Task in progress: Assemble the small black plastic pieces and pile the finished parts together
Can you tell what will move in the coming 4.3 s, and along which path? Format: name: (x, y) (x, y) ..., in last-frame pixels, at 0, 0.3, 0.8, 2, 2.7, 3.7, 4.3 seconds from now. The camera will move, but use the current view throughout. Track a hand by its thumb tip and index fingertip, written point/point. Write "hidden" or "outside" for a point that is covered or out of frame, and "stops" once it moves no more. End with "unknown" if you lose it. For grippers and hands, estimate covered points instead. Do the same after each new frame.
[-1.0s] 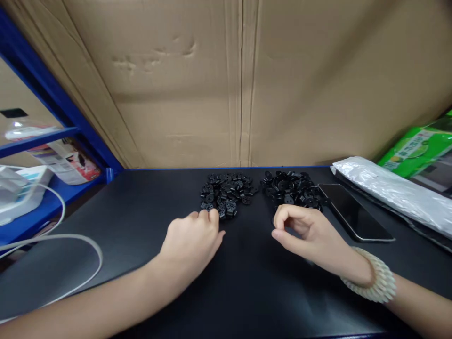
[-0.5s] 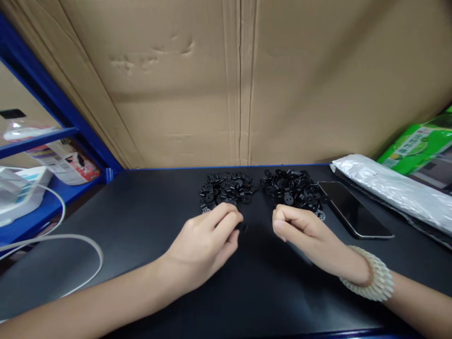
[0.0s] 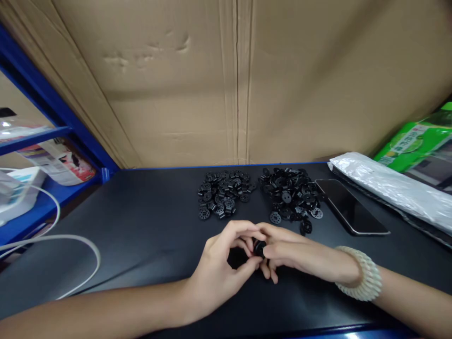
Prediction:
small black plastic clip: (259, 249) (265, 257) (259, 254) (260, 253) (262, 252) hidden hidden
left hand: (257, 256)/(262, 234) (266, 269)/(266, 244) (262, 260)/(271, 251) (265, 259)/(272, 249) (260, 257)/(264, 252) (256, 270)/(270, 264) (250, 256)/(252, 241)
right hand: (261, 254)/(251, 246) (269, 261)/(242, 236) (266, 264)/(251, 248) (268, 266)/(255, 249) (270, 267)/(251, 247) (305, 193)/(285, 178) (292, 216)/(279, 219)

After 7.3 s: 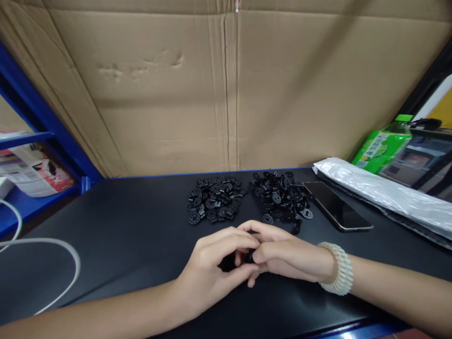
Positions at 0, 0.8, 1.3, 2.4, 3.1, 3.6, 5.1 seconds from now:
left hand: (256, 266)/(261, 253) (257, 265)/(263, 267) (248, 260)/(251, 262) (244, 267)/(261, 251) (243, 272)/(242, 221) (242, 276)/(248, 220) (262, 274)/(263, 257)
right hand: (255, 264)/(239, 241) (261, 269)/(237, 248) (261, 271)/(239, 247) (276, 200)/(273, 213) (257, 241)/(254, 253) (257, 230)/(247, 220) (265, 274)/(232, 232)

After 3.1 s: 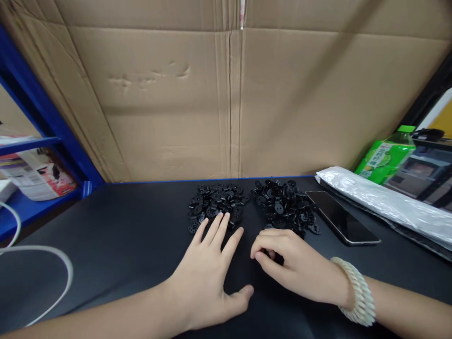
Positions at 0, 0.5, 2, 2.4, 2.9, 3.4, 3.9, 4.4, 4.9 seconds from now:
small black plastic clip: hidden hidden (254, 275) (253, 276) (254, 275) (251, 279) (255, 270) (264, 231) hidden
left hand: (244, 287)/(244, 231) (243, 292)/(250, 230) (265, 292)/(266, 273) (265, 284)/(269, 274) (265, 286)/(270, 272) (259, 287)/(270, 277) (247, 278)/(255, 276) (247, 282)/(276, 271) (251, 288)/(269, 275)
right hand: (260, 254)/(256, 266) (259, 242)/(249, 231) (268, 292)/(234, 244) (267, 294)/(228, 249) (269, 296)/(232, 257) (268, 295)/(237, 268) (265, 290)/(237, 257) (263, 228)/(255, 234) (297, 196)/(279, 185)

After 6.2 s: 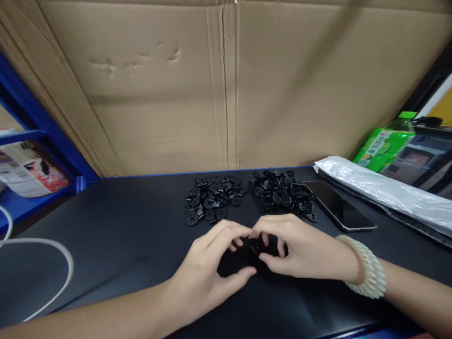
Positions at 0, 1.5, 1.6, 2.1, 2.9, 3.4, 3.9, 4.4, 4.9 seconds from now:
small black plastic clip: (256, 246) (250, 257) (248, 257) (261, 238) hidden hidden hidden hidden hidden
small black plastic clip: hidden hidden hidden hidden hidden hidden (243, 250) (246, 257) (245, 262)
left hand: (248, 264)/(255, 239) (254, 260)/(266, 255) (249, 258)/(262, 254) (236, 246)/(255, 243) (244, 275)/(255, 241) (238, 265)/(251, 249) (251, 261)/(255, 245) (256, 271)/(258, 253) (262, 275)/(262, 258)
right hand: (266, 258)/(253, 247) (259, 271)/(223, 235) (259, 272)/(223, 232) (267, 252)/(242, 215) (277, 211)/(262, 205) (269, 227)/(254, 228) (256, 246)/(243, 231) (251, 268)/(237, 252) (257, 271)/(235, 255)

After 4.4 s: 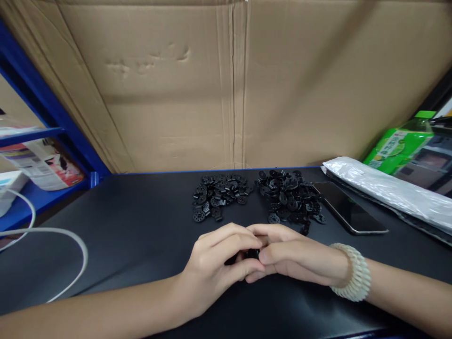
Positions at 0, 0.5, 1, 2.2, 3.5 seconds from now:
small black plastic clip: (253, 254) (252, 259) (255, 263) (251, 244) (256, 257)
left hand: (263, 268)/(265, 251) (268, 272)/(269, 256) (267, 266)/(268, 262) (258, 253)/(255, 244) (262, 272)/(266, 261)
right hand: (258, 265)/(244, 249) (264, 269)/(242, 252) (260, 265)/(238, 260) (258, 245)/(249, 238) (266, 269)/(245, 249)

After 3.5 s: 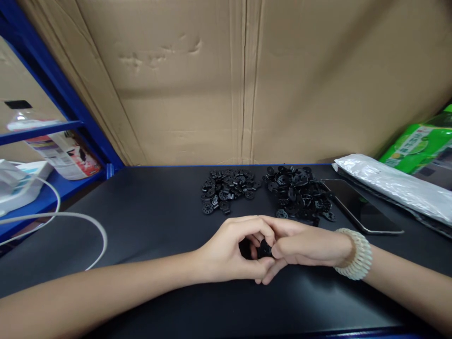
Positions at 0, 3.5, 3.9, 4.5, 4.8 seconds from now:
small black plastic clip: (265, 249) (271, 244) (269, 240) (263, 233) (275, 237)
left hand: (270, 263)/(274, 253) (264, 249)/(272, 239) (263, 246)/(271, 237) (253, 235)/(247, 237) (255, 247)/(265, 244)

